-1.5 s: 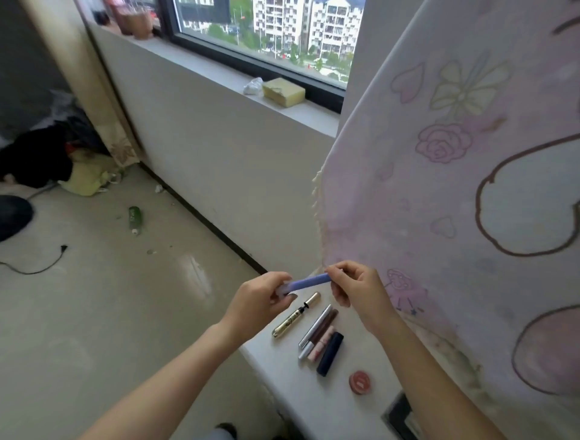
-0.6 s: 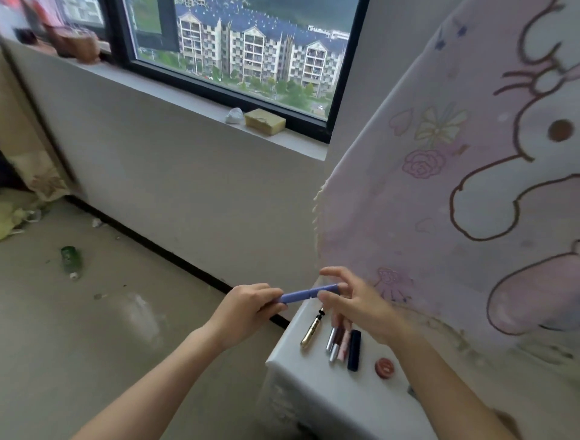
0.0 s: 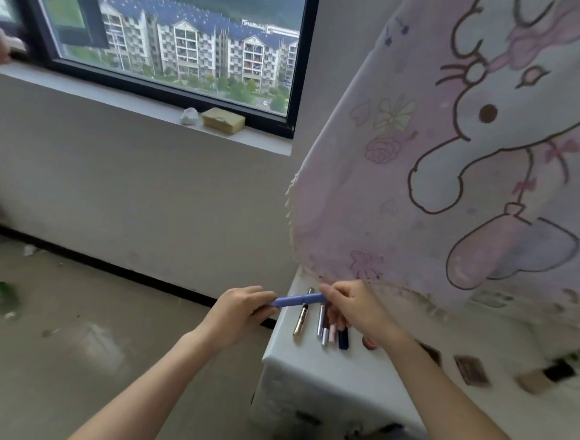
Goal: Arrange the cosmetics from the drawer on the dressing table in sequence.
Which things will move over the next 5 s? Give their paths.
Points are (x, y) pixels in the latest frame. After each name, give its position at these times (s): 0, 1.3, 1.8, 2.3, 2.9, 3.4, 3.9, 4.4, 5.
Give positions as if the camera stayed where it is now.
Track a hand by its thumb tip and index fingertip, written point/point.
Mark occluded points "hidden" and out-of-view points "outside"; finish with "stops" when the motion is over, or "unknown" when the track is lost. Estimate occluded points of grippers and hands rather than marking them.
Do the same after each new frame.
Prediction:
blue cosmetic pen: (295, 300) (312, 314) (320, 315) (312, 318) (311, 320) (315, 316) stops
silver mascara tube: (321, 322) (321, 322) (321, 322) (321, 322) (321, 322) (321, 322) (326, 309) (333, 274) (344, 284)
left hand: (275, 303)/(264, 308) (300, 321)/(302, 325) (314, 319)/(312, 321) (317, 338)/(310, 340) (312, 345)/(305, 339) (312, 331)/(311, 337) (326, 327)/(321, 334) (326, 277)/(319, 274) (322, 280)/(329, 279)
right hand: (318, 286)/(322, 304) (340, 299)/(332, 290) (342, 298)/(333, 296) (322, 293)/(312, 296) (321, 290)/(309, 293) (328, 287)/(333, 294) (329, 282)/(341, 288) (351, 259)/(353, 267) (370, 272)/(373, 291)

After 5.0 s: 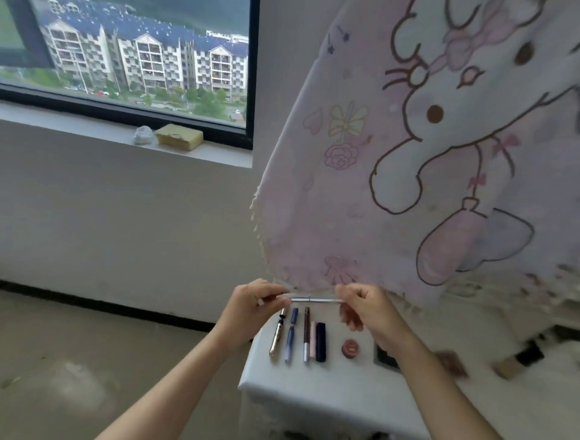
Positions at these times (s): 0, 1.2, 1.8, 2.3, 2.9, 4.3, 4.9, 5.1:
silver mascara tube: (310, 299) (377, 358) (347, 325) (314, 323) (301, 326) hidden (305, 332) (305, 332)
reddish-brown lip pencil with silver cap: (306, 334) (306, 334) (306, 334) (306, 334) (306, 334) (334, 313) (347, 355) (350, 353)
left hand: (287, 299)/(293, 297) (375, 364)/(376, 358) (340, 330)/(343, 326) (304, 342)/(308, 340) (294, 342)/(296, 353) (344, 323)/(345, 315) (342, 359)/(325, 359) (339, 355)/(329, 355)
right hand: (334, 284)/(337, 305) (398, 338)/(394, 358) (362, 324)/(363, 322) (325, 314)/(318, 306) (329, 328)/(313, 320) (344, 345)/(338, 346) (354, 335)/(361, 354) (360, 350)/(360, 349)

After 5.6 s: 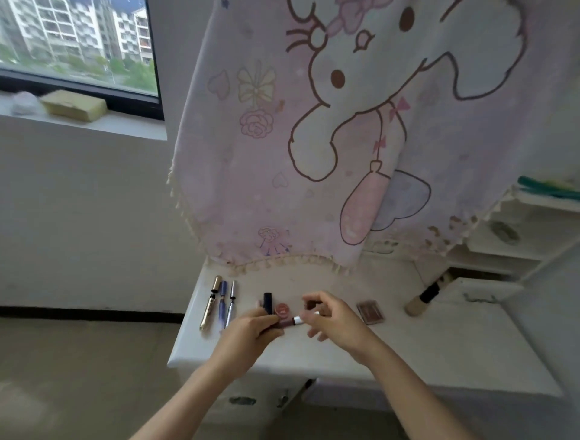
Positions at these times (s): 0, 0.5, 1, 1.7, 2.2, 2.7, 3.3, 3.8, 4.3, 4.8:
reddish-brown lip pencil with silver cap: (289, 322) (297, 319) (315, 296) (311, 294) (305, 299) (283, 313) (262, 317) (249, 320) (244, 314) (240, 322)
left hand: (285, 321)/(284, 317) (294, 319)/(292, 317) (319, 297)/(313, 288) (315, 299)/(320, 299) (305, 300)/(317, 302) (292, 325)/(291, 319) (261, 343)/(264, 323) (248, 335)/(246, 335) (244, 328)/(244, 331) (239, 331)/(238, 330)
right hand: (297, 310)/(297, 307) (314, 299)/(317, 315) (338, 279)/(343, 284) (334, 273)/(334, 274) (331, 277)/(333, 276) (311, 283)/(306, 280) (294, 279)/(286, 276) (273, 282)/(261, 279) (253, 275)/(244, 280) (246, 280)/(238, 284)

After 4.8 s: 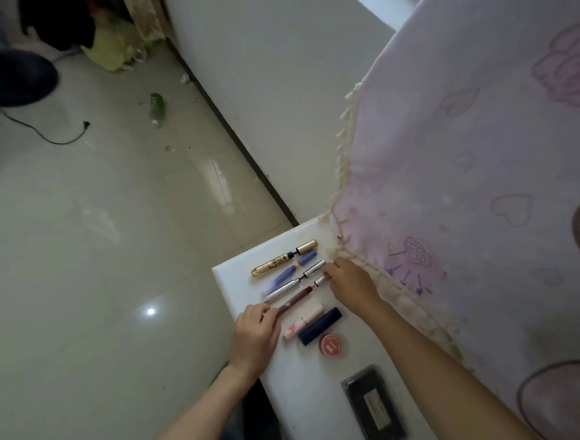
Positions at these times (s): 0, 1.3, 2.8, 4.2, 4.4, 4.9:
reddish-brown lip pencil with silver cap: (298, 298) (287, 305) stops
pink lipstick: (304, 321) (309, 315) (284, 327) (176, 264) (168, 271) (203, 266)
pink lipstick cap: hidden hidden (295, 366) (343, 298) (336, 292) (327, 298)
left hand: (276, 313)/(276, 311) (293, 335)/(289, 343) (260, 351)/(278, 303) (175, 280)/(176, 278) (167, 286)/(168, 284) (197, 284)/(200, 283)
right hand: (334, 275)/(325, 268) (325, 301)/(319, 294) (297, 341)/(288, 355) (340, 300)/(341, 301) (339, 298)/(341, 296) (307, 286)/(307, 258)

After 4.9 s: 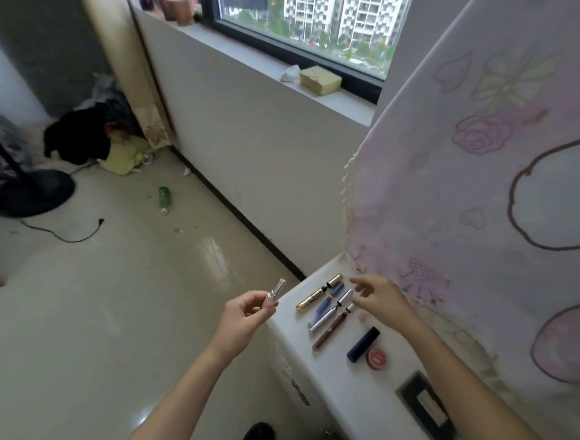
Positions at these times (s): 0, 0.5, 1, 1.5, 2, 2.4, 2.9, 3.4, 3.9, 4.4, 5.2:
pink lipstick: (274, 294) (333, 306) (376, 330) (355, 326) stops
navy cosmetic bottle: (363, 344) (363, 344) (363, 344) (363, 344) (363, 344) (363, 344) (366, 342) (382, 336) (373, 336) (350, 333) (410, 353)
navy bottle cap: hidden hidden hidden hidden hidden hidden hidden hidden hidden (331, 336) (304, 342)
left hand: (276, 305)/(280, 302) (340, 315)/(344, 311) (305, 337)/(306, 310) (290, 344)/(292, 324) (291, 343)/(293, 326) (288, 350)/(290, 335) (291, 352)/(295, 327) (368, 343)/(373, 318) (352, 343)/(363, 331) (339, 352)/(347, 335) (305, 349)/(316, 342)
right hand: (352, 298)/(345, 278) (342, 301)/(340, 295) (384, 326)/(380, 324) (360, 326)/(356, 322) (359, 329)/(355, 313) (394, 337)/(389, 326) (385, 340)/(376, 336) (402, 344)/(393, 333) (382, 335)/(390, 308) (350, 334)/(362, 315) (405, 345)/(415, 344)

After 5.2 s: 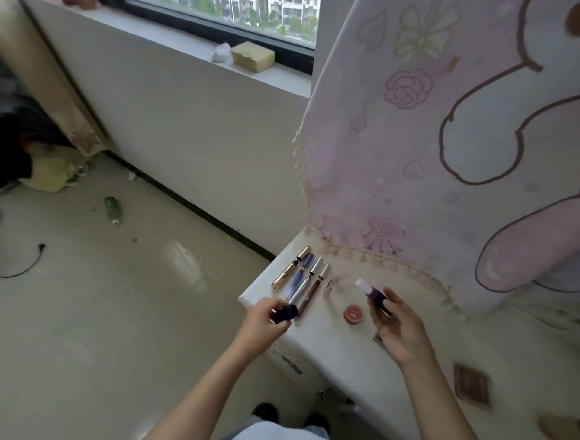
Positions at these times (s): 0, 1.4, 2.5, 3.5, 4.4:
navy cosmetic bottle: (377, 298) (415, 294) (342, 298) (347, 307) (338, 304)
navy bottle cap: (284, 314) hidden (353, 291) stops
left hand: (285, 320)/(294, 311) (374, 283)/(374, 273) (341, 285)/(348, 286) (273, 329)/(268, 310) (275, 315)/(273, 295)
right hand: (372, 293)/(381, 290) (430, 310)/(408, 294) (340, 307)/(335, 295) (340, 315)/(344, 313) (343, 318)/(350, 304)

